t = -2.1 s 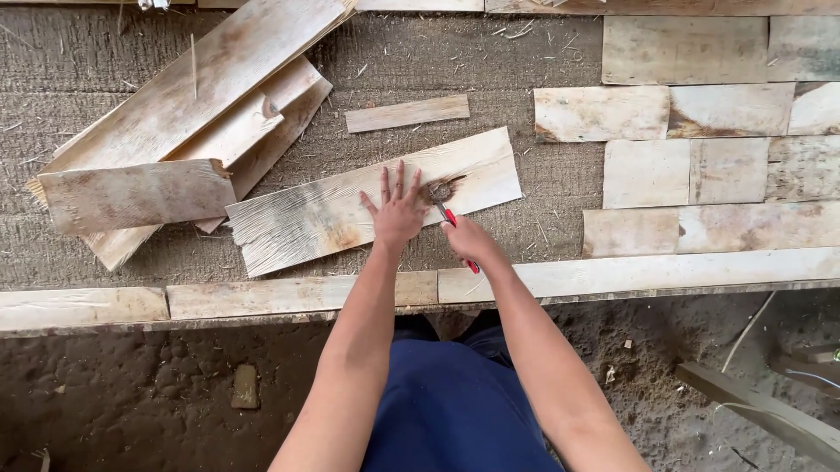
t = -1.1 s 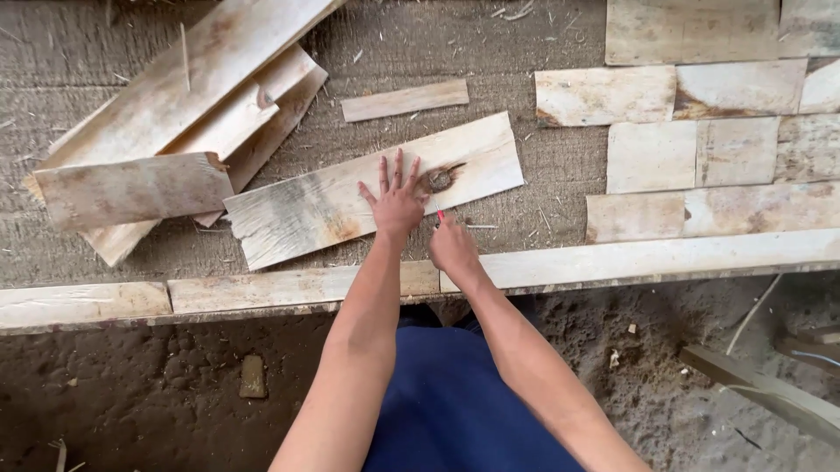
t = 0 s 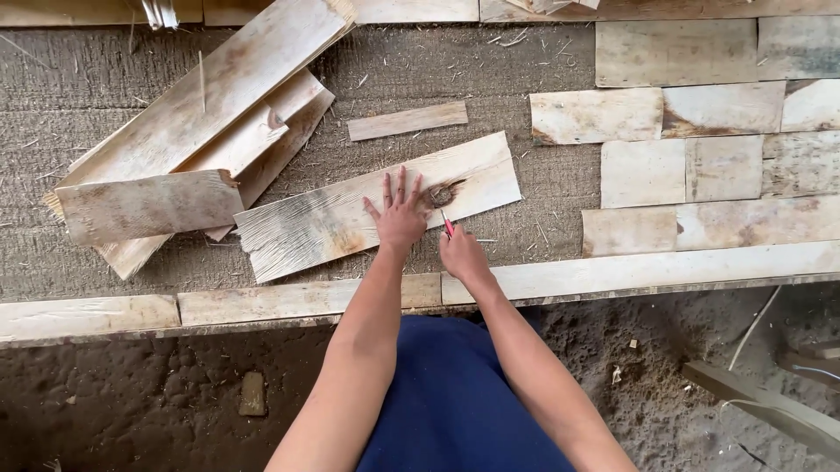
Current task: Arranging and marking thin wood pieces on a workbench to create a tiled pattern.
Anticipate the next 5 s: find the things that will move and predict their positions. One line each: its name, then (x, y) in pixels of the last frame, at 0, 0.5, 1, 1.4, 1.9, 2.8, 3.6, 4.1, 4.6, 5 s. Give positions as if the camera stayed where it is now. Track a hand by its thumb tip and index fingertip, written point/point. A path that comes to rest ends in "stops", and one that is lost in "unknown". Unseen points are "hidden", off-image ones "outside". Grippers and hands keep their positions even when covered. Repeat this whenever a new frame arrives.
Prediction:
red utility knife: (453, 237) (444, 233) (443, 235) (445, 234) (451, 245) (459, 255) (469, 252) (452, 256) (478, 279) (478, 279)
left hand: (425, 211)/(420, 176) (428, 209)/(419, 176) (428, 209)/(419, 175) (428, 209)/(420, 177) (428, 209)/(420, 175) (431, 208)/(420, 174) (430, 217)/(406, 159) (414, 192)/(407, 165) (420, 168)/(414, 169) (452, 172)/(429, 183)
right hand: (439, 237)/(451, 242) (433, 233)/(446, 239) (433, 235)/(445, 240) (434, 235)/(446, 240) (436, 244)/(446, 248) (443, 239)/(446, 249) (451, 240)/(452, 257) (456, 269)/(447, 251) (470, 198)/(467, 194) (484, 168)/(490, 186)

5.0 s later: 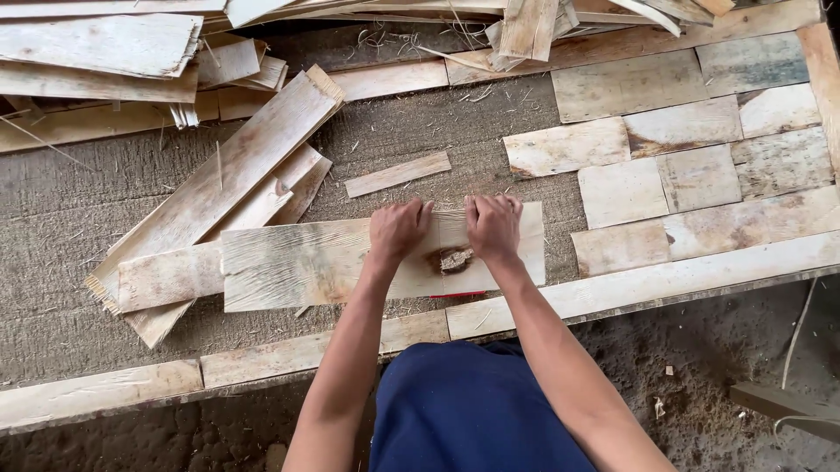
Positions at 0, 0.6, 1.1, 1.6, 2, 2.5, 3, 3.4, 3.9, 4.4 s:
long wood veneer sheet with dark knot: (382, 260) (384, 260) (384, 258) (375, 248) (372, 247) (373, 247) (375, 248) (374, 252) (382, 242) (387, 264)
left hand: (434, 208)/(416, 222) (429, 203)/(418, 222) (412, 182)/(405, 219) (395, 170)/(393, 200) (401, 171)/(403, 183) (411, 176)/(405, 201) (418, 210)/(395, 197) (431, 218)/(435, 206) (444, 238)/(459, 243) (443, 277)/(434, 221)
right hand: (464, 202)/(473, 217) (461, 192)/(469, 214) (451, 182)/(451, 182) (410, 244)/(438, 188) (417, 240)/(416, 226) (429, 242)/(427, 235) (434, 239)/(448, 250) (449, 220)/(453, 214) (461, 219)/(467, 204) (460, 221)/(468, 205)

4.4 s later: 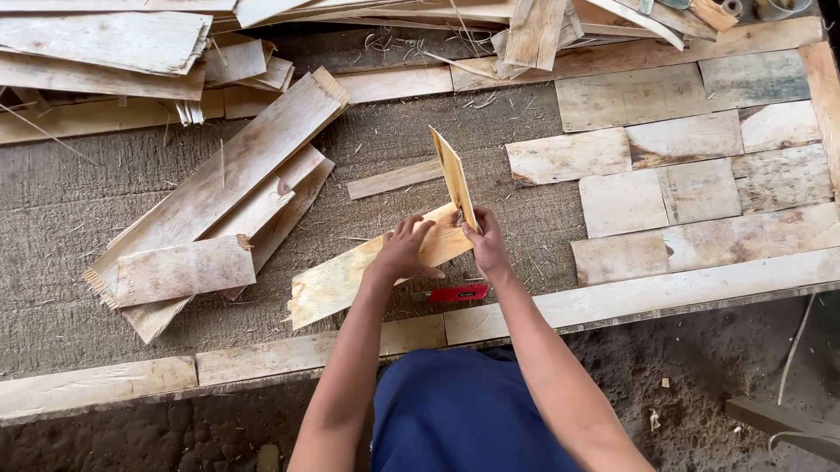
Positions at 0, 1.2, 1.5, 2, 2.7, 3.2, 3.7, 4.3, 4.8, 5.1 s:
long wood veneer sheet with dark knot: (387, 265) (385, 241) (380, 244) stops
red utility knife: (455, 294) (455, 294) (455, 294) (449, 279) (440, 234) (437, 235) (441, 241) (447, 252) (454, 267) (433, 238)
left hand: (443, 280)/(435, 224) (408, 230)/(404, 205) (405, 241)/(396, 208) (404, 244)/(394, 211) stops
right hand: (461, 224)/(470, 209) (481, 229)/(480, 231) (461, 252)/(472, 249) (452, 298)/(454, 285) (433, 248)/(444, 249) (431, 249)/(442, 249) (433, 255)/(445, 258) (440, 266)/(451, 270) (450, 283)/(459, 289) (420, 249)/(437, 257)

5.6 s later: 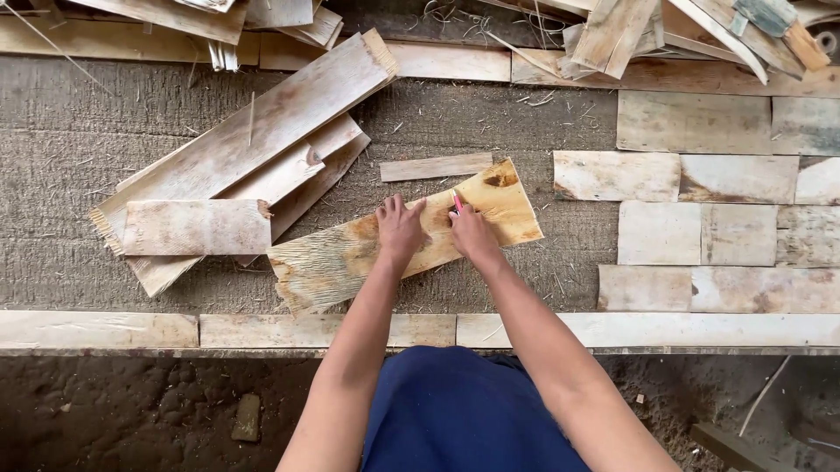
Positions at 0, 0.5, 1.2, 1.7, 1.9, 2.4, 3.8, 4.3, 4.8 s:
long wood veneer sheet with dark knot: (406, 236) (406, 236) (406, 236) (406, 236) (406, 236) (406, 236) (382, 253) stops
red utility knife: (462, 214) (461, 213) (464, 225) (467, 218) (462, 212) (462, 214) (529, 252) (540, 265) (539, 265)
short yellowish veneer piece with notch: hidden hidden hidden hidden hidden hidden (504, 210) (515, 210) (526, 124)
left hand: (427, 239)/(422, 204) (432, 241)/(426, 205) (432, 242)/(425, 206) (431, 238)/(423, 208) (433, 240)/(425, 208) (432, 240)/(424, 207) (449, 232)/(438, 194) (485, 221)/(470, 189) (475, 136)/(471, 129)
right hand: (449, 218)/(461, 226) (449, 218)/(461, 224) (451, 235)/(463, 241) (453, 224)/(465, 234) (450, 217)/(461, 226) (445, 221)/(461, 227) (512, 248)/(510, 257) (527, 278)/(537, 270) (526, 276)/(539, 270)

